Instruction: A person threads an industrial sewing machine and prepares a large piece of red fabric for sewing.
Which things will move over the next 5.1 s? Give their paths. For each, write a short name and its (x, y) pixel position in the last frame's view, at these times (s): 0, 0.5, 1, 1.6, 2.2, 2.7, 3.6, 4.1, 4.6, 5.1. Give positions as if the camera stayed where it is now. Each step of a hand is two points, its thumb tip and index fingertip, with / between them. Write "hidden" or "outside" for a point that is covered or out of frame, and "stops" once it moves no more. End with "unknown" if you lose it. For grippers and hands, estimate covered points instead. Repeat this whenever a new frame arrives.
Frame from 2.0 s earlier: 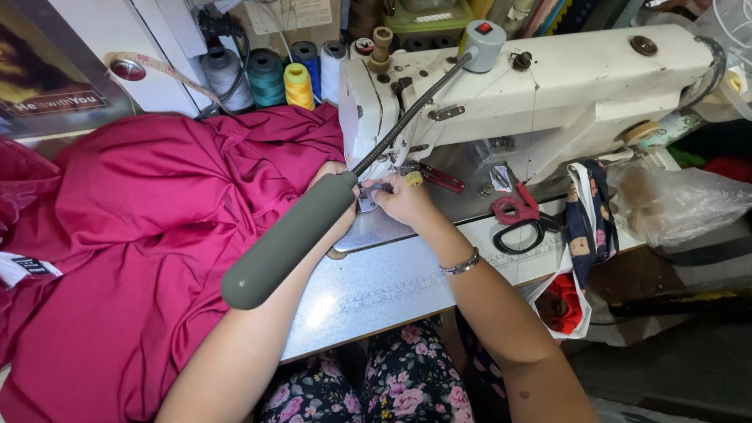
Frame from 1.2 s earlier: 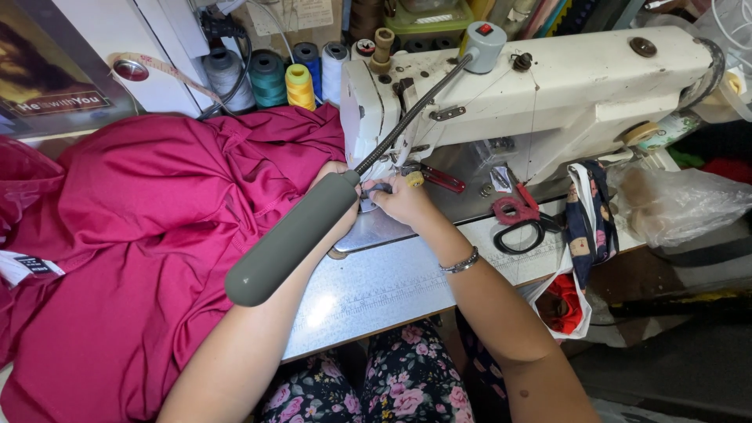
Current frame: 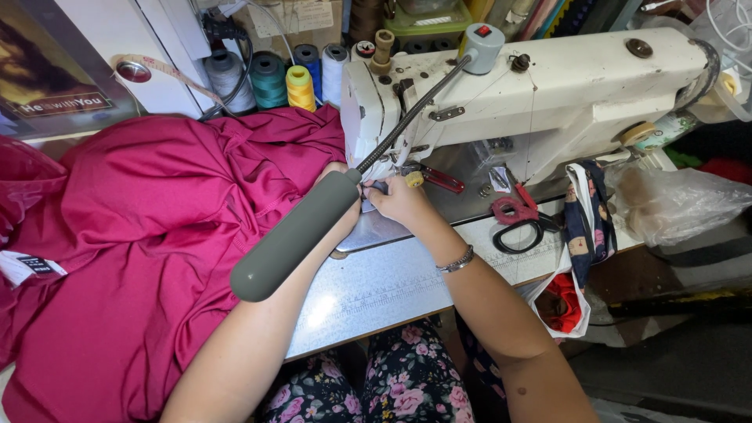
left hand: (331, 174)/(323, 191) (334, 176)/(328, 192) (339, 178)/(333, 193) (346, 184)/(340, 196) (360, 194)/(352, 192) (366, 188)/(355, 186) (369, 205)/(368, 206) (361, 199)/(356, 179) (365, 202)/(366, 200) (370, 208)/(367, 200)
right hand: (366, 197)/(378, 193) (368, 194)/(376, 189) (371, 195)/(375, 189) (369, 197)/(379, 197) (368, 195)/(378, 197) (371, 189)/(381, 190) (379, 200)/(379, 202) (423, 187)/(425, 169) (371, 206)/(368, 197) (375, 202)/(376, 202)

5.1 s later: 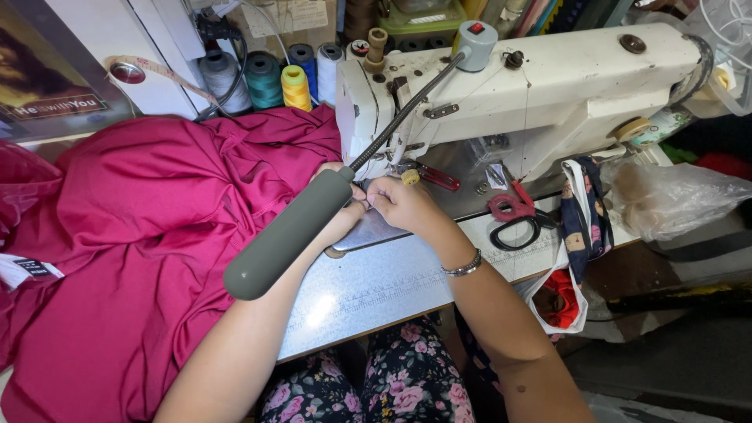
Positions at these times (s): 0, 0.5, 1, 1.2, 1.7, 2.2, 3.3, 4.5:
red thread snips: (437, 176) (437, 176) (403, 190) (391, 194) (384, 197) (394, 193) (437, 171) (437, 171)
left hand: (367, 207)/(363, 199) (358, 191)/(354, 189) (354, 181)/(357, 181) (343, 178)/(350, 176) (338, 184)/(343, 172) (363, 198)/(352, 173) (364, 184)/(353, 170) (355, 177)/(346, 173)
right hand: (371, 201)/(372, 201) (393, 181)/(405, 189) (420, 184)/(418, 173) (380, 206)/(377, 194) (370, 208)/(372, 194) (379, 199)/(381, 193) (368, 198)/(369, 184) (368, 202)/(367, 189)

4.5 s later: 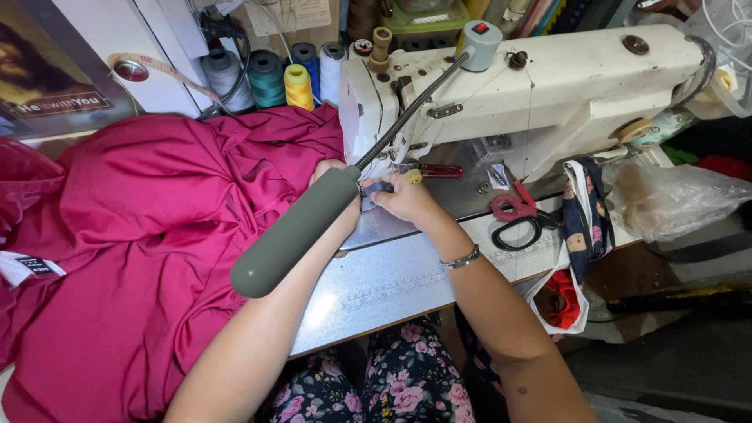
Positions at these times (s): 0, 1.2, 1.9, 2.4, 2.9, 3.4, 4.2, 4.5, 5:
left hand: (356, 177)/(346, 173) (352, 180)/(343, 179) (352, 184)/(342, 175) (352, 192)/(346, 183) (354, 186)/(342, 177) (357, 185)/(343, 176) (359, 186)/(346, 174) (355, 183)/(346, 184) (353, 181)/(343, 182)

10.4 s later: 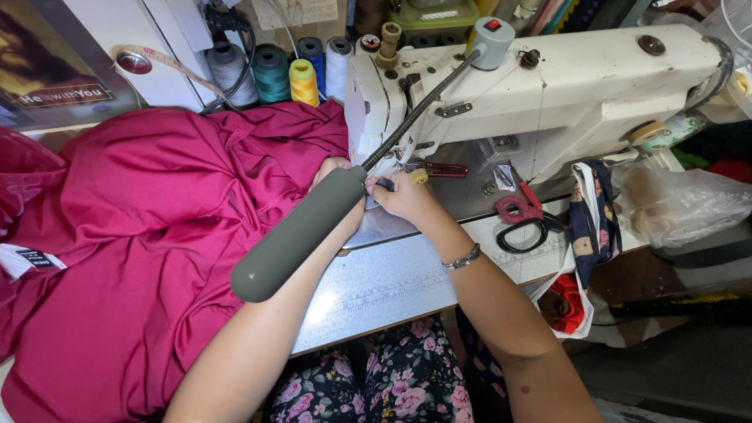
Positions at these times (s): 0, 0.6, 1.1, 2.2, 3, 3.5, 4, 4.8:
gray gooseneck lamp: (298, 234) (298, 234) (298, 234) (298, 234) (298, 234) (298, 234) (298, 234) (335, 192)
left hand: (357, 173)/(346, 171) (362, 176)/(352, 173) (367, 175)/(353, 175) (364, 194)/(357, 173) (367, 196)/(366, 180) (352, 187)/(355, 179) (370, 181)/(354, 172) (357, 196)/(349, 164)
right hand: (369, 193)/(373, 186) (371, 192)/(372, 186) (371, 193)/(372, 187) (374, 202)/(369, 193) (373, 197)/(369, 198) (376, 197)/(375, 196) (355, 330)/(359, 245) (298, 221)/(277, 223)

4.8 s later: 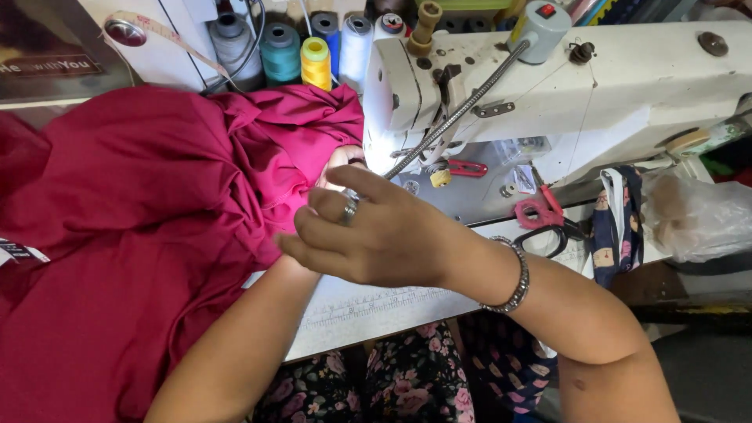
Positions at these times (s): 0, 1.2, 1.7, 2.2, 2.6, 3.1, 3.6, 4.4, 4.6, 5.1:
gray gooseneck lamp: (350, 197) (319, 226) stops
left hand: (368, 195)/(361, 158) (368, 184)/(368, 191) stops
right hand: (308, 234)/(284, 235) (383, 187)/(389, 180) (389, 189)/(388, 182) (387, 188)/(386, 181) stops

